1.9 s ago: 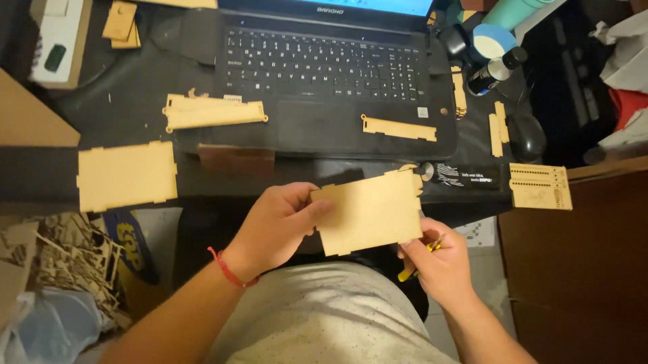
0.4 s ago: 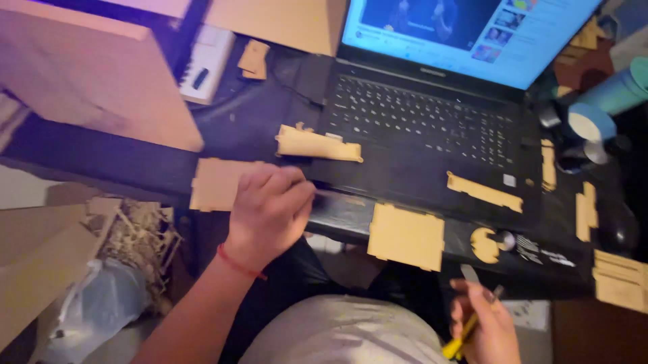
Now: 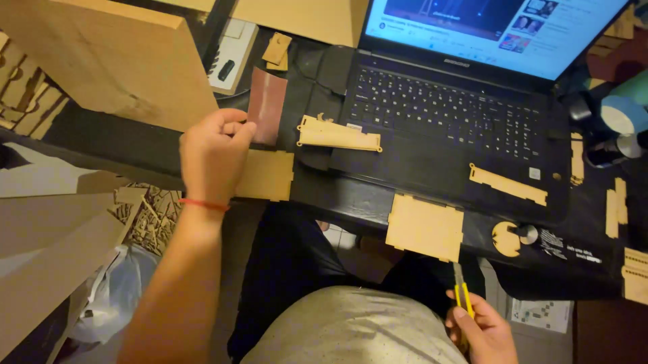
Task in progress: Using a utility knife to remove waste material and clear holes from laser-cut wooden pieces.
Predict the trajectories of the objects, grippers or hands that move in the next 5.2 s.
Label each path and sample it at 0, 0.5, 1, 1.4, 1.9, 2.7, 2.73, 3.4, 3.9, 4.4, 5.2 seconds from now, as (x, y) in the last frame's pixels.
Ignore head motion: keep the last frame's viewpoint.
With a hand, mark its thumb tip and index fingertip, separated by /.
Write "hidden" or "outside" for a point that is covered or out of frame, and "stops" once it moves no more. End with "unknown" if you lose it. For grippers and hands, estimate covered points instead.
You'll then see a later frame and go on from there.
yellow utility knife: (464, 301) (375, 246) (332, 196) (335, 193) (341, 185) (347, 189) (347, 189) (352, 192) stops
reddish sandpaper piece: (266, 105) (281, 105) stops
wooden strip with eyelet: (339, 134) (343, 135) (338, 138) (340, 144) (342, 144) (428, 210) (426, 213) (444, 221) (497, 249) stops
left hand: (245, 128)/(245, 120) (317, 153)/(323, 134) (323, 144)/(336, 127) (321, 145)/(333, 131) (328, 154)/(338, 133) (420, 217)/(424, 200) (416, 224)/(421, 204) (367, 225)/(366, 219) (310, 147)/(322, 146) (310, 153)/(323, 142) (308, 153)/(330, 133)
right hand: (456, 310)/(448, 297) (389, 257)/(385, 233) (333, 205)/(339, 189) (344, 202)/(344, 191) (353, 206)/(351, 196) (469, 216)/(471, 199) (468, 222)/(469, 207) (441, 235)/(437, 228) (493, 256)/(484, 249) stops

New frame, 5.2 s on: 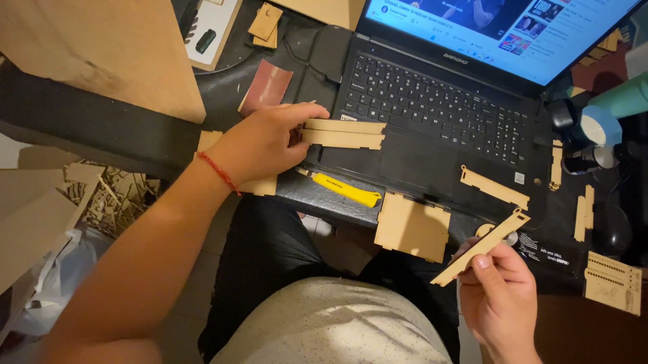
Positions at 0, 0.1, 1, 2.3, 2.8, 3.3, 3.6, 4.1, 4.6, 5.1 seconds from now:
wooden strip with eyelet: (480, 249) (481, 248) (509, 226) (538, 256) (574, 253) (550, 277) (560, 281) (578, 296) (584, 265) (552, 260)
wooden strip with eyelet: (495, 188) (495, 188) (495, 188) (495, 188) (495, 188) (513, 194) (513, 206) (599, 235) (612, 228) (554, 253)
left hand: (300, 143)/(326, 122) (298, 144)/(325, 120) (305, 144)/(310, 126) (488, 187)/(480, 188) (562, 266)/(536, 272) (501, 195)/(507, 190) (510, 196)/(505, 197) (614, 236)/outside (605, 234)/(617, 215) (523, 273)/(561, 256)
right hand: (479, 259)/(470, 249) (478, 259)/(470, 248) (503, 245)/(510, 212) (552, 271)/(558, 244) (593, 265)/(603, 246) (580, 284)/(618, 275) (600, 293)/outside (625, 306)/outside outside (597, 272)/(612, 263)

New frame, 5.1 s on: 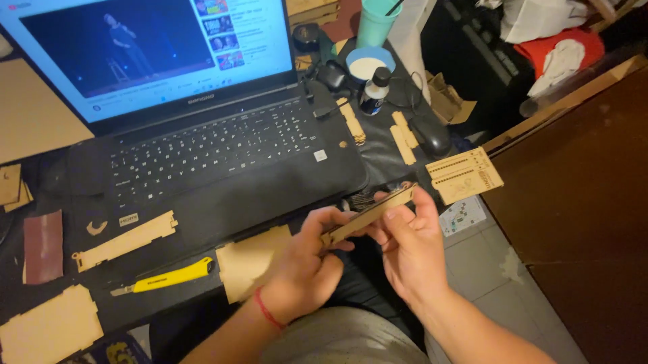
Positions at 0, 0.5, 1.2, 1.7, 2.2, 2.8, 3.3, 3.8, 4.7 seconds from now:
wooden strip with eyelet: (371, 214) (338, 186) (305, 180) stops
wooden strip with eyelet: (364, 210) (338, 190) (306, 185) stops
black glue tube: (377, 198) (377, 198) (377, 198) (377, 198) (377, 198) (356, 213) (371, 227) (378, 359) outside
left hand: (332, 255)/(347, 221) (320, 202)/(314, 196) (282, 192)/(275, 197) (236, 354)/(233, 353) (207, 354)/(179, 332) (251, 337)/(254, 327) (314, 307)/(310, 310) (361, 348)/(344, 355) (319, 357)/outside
right hand: (388, 210)/(404, 188) (353, 184)/(366, 169) (385, 255)/(379, 248) (363, 281)/(356, 266) (328, 255)/(329, 240) (366, 220)/(365, 195) (368, 229)/(361, 202) (390, 295)/(357, 282) (362, 336)/(332, 314)

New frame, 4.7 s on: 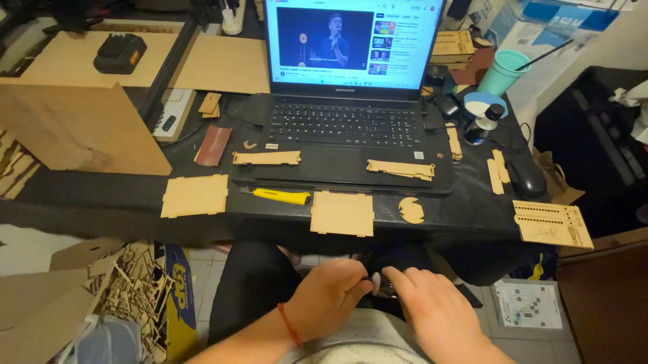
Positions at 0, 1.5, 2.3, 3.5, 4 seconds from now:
black glue tube: (393, 288) (343, 293) (343, 289) (344, 315) (327, 349)
left hand: (371, 282)/(351, 295) (333, 268)/(305, 298) (332, 298)/(330, 288) (352, 324)/(337, 319) (350, 330)/(353, 353)
right hand: (406, 300)/(386, 273) (333, 308)/(335, 307) (364, 294)/(366, 284) (359, 303)/(374, 324) (361, 352)/(389, 331)

